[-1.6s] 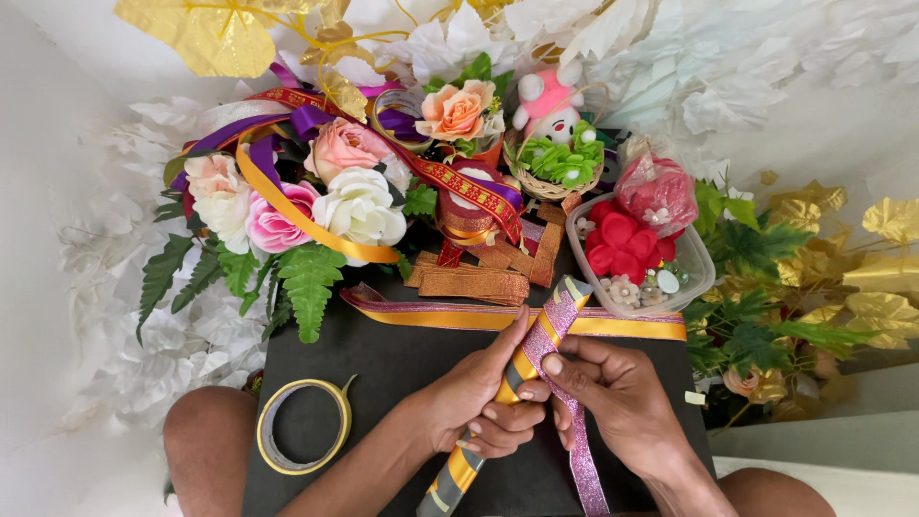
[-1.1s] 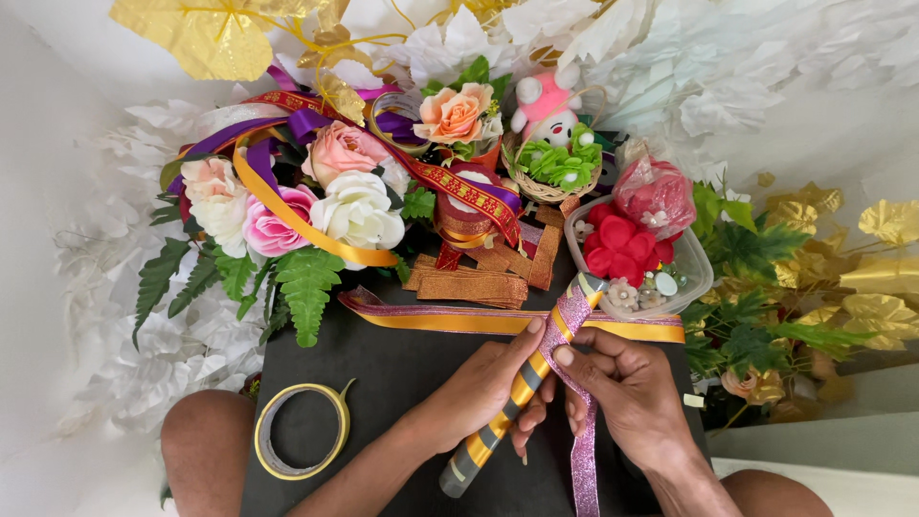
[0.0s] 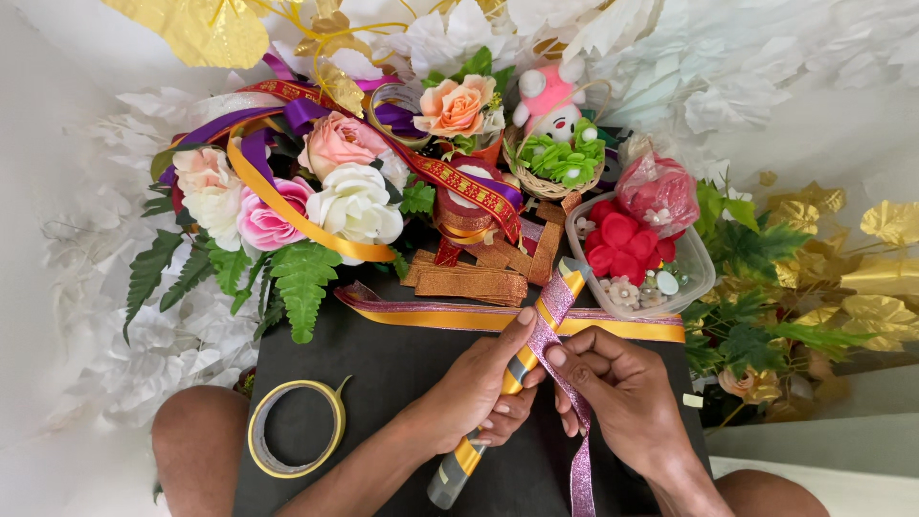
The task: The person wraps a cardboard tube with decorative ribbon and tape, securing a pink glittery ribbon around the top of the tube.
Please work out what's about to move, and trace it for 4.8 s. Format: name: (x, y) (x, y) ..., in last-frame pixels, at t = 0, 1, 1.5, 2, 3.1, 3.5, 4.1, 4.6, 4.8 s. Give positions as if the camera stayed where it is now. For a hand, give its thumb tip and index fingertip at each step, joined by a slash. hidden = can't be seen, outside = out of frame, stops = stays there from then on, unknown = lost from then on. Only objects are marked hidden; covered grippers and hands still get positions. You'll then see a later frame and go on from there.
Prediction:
grey tube wrapped in yellow ribbon: (511, 381) (511, 387) (509, 389) (516, 390) (512, 370) (510, 377) (512, 383) (519, 386) (529, 370)
left hand: (530, 306)/(523, 386) (531, 310)/(524, 391) (531, 317)/(522, 396) (537, 317)/(535, 405) (530, 306)/(523, 381) (531, 309)/(523, 385) (519, 303)/(520, 397) (533, 313)/(538, 403) (544, 319)/(542, 395)
right hand: (554, 358)/(552, 374) (552, 361)/(554, 375) (550, 363)/(556, 355) (554, 364)/(540, 369) (552, 359)/(545, 370) (550, 358)/(546, 371) (548, 362)/(552, 349) (553, 363)/(537, 357) (559, 355)/(544, 343)

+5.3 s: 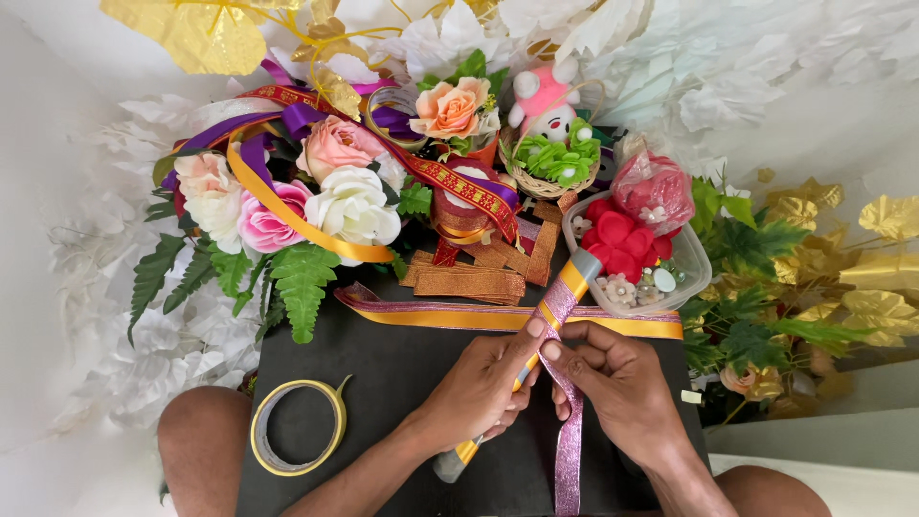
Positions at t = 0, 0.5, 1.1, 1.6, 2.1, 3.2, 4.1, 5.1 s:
left hand: (541, 320)/(522, 385) (531, 307)/(522, 378) (523, 304)/(524, 387) (521, 305)/(520, 391) (522, 309)/(519, 396) (535, 309)/(514, 384) (529, 305)/(521, 391) (529, 315)/(518, 402)
right hand: (550, 351)/(541, 342) (550, 353)/(548, 367) (548, 356)/(549, 371) (546, 359)/(551, 366) (546, 361)/(529, 365) (553, 352)/(550, 368) (552, 355)/(553, 371) (550, 361)/(534, 365)

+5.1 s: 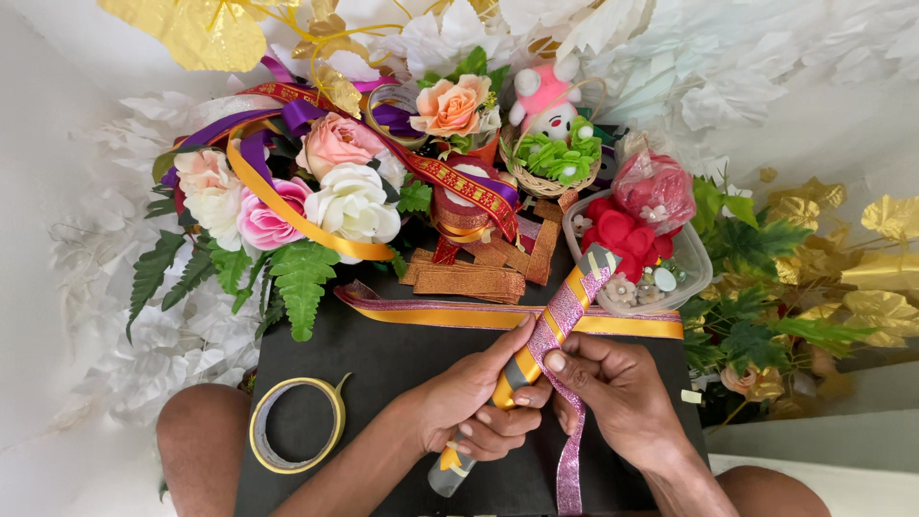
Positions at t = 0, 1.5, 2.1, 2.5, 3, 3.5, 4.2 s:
grey tube wrapped in yellow ribbon: (524, 368) (524, 348) (524, 354) (524, 357) (530, 360) (536, 344) (523, 338)
pink glittery ribbon: (563, 388) (557, 368) (558, 372) (555, 375) (558, 380) (560, 372) (554, 364)
left hand: (529, 314)/(518, 401) (530, 302)/(521, 380) (521, 301)/(521, 387) (517, 302)/(519, 392) (520, 305)/(531, 401) (544, 319)/(519, 388) (524, 298)/(518, 379)

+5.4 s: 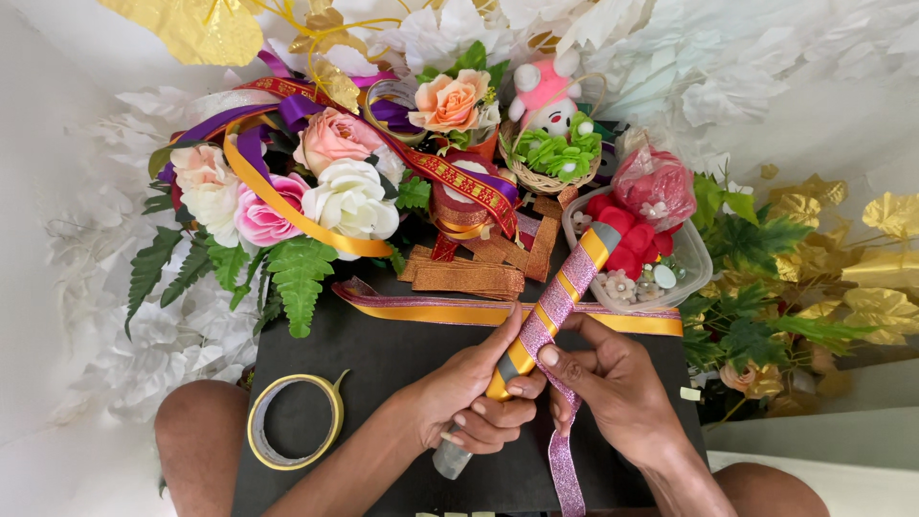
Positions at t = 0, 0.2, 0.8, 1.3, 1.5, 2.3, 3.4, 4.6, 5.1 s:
grey tube wrapped in yellow ribbon: (528, 349) (530, 352) (538, 336) (533, 332) (524, 326) (525, 331) (531, 343) (526, 321) (528, 324)
pink glittery ribbon: (553, 373) (554, 376) (556, 364) (553, 362) (542, 340) (540, 340) (539, 353) (539, 332) (537, 333)
left hand: (516, 306)/(512, 393) (518, 308)/(510, 394) (539, 314)/(524, 381) (533, 310)/(516, 379) (523, 301)/(514, 372) (521, 298)/(515, 375) (519, 304)/(517, 397) (514, 289)/(513, 371) (514, 289)/(517, 378)
right hand: (544, 357)/(538, 340) (544, 359)/(525, 354) (547, 343)/(532, 341) (547, 344)/(533, 341) (544, 347)/(542, 367) (543, 348)/(541, 367) (544, 358)/(527, 355) (546, 348)/(545, 371) (544, 347)/(545, 370)

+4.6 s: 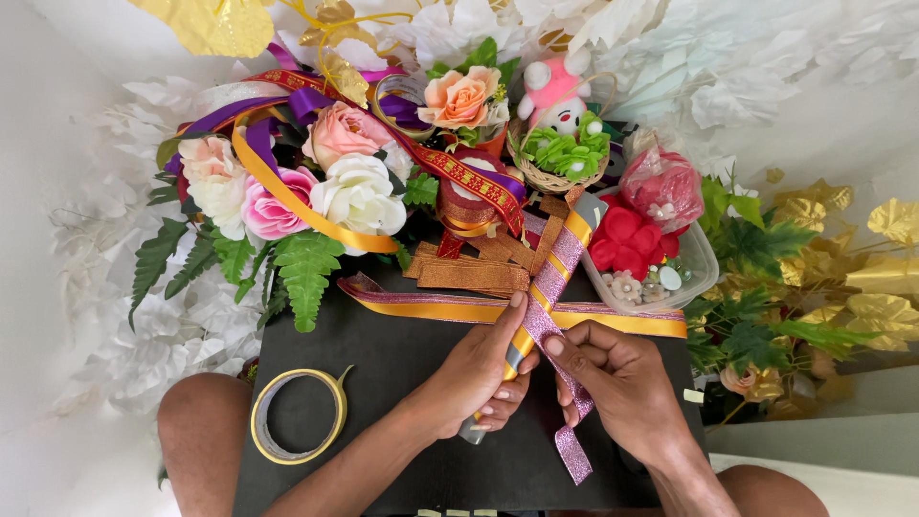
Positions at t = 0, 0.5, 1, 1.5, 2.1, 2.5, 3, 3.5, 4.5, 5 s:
grey tube wrapped in yellow ribbon: (533, 319) (534, 322) (535, 327) (539, 334) (545, 334) (553, 321) (551, 312) (536, 304) (539, 316) (544, 323)
left hand: (521, 286)/(519, 369) (521, 287)/(522, 375) (521, 290)/(517, 380) (519, 297)/(516, 389) (529, 301)/(530, 399) (539, 306)/(530, 382) (537, 303)/(520, 376) (522, 286)/(517, 368) (517, 285)/(516, 379) (518, 296)/(514, 386)
right hand: (552, 346)/(550, 369) (550, 346)/(550, 368) (548, 352)/(546, 364) (548, 355)/(547, 345) (551, 358)/(533, 350) (556, 342)/(542, 343) (555, 344)/(542, 350) (553, 345)/(545, 365) (549, 350)/(547, 366) (547, 353)/(547, 345)

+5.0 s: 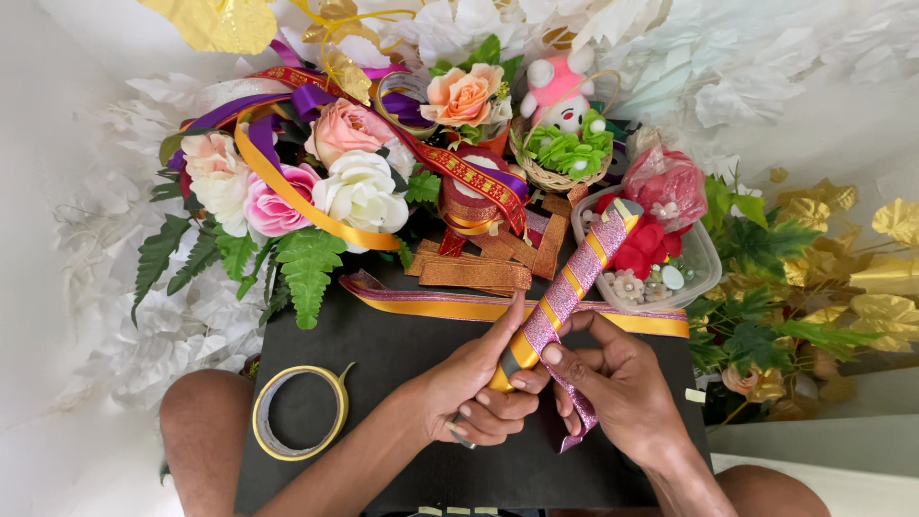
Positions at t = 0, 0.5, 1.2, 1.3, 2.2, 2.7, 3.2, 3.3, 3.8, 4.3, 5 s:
grey tube wrapped in yellow ribbon: (546, 322) (547, 325) (567, 306) (565, 305) (550, 295) stops
left hand: (520, 295)/(516, 385) (519, 300)/(511, 389) (546, 308)/(529, 379) (545, 309)/(524, 378) (527, 291)/(520, 368) stops
right hand: (549, 352)/(549, 344) (548, 359)/(533, 353) (559, 340)/(544, 332) (558, 340)/(543, 332) (553, 344)/(546, 364) (553, 345)/(551, 366) (555, 347)/(551, 365) (555, 348)/(549, 364) (556, 348)/(555, 371) (552, 348)/(562, 370) (552, 350)/(564, 372)

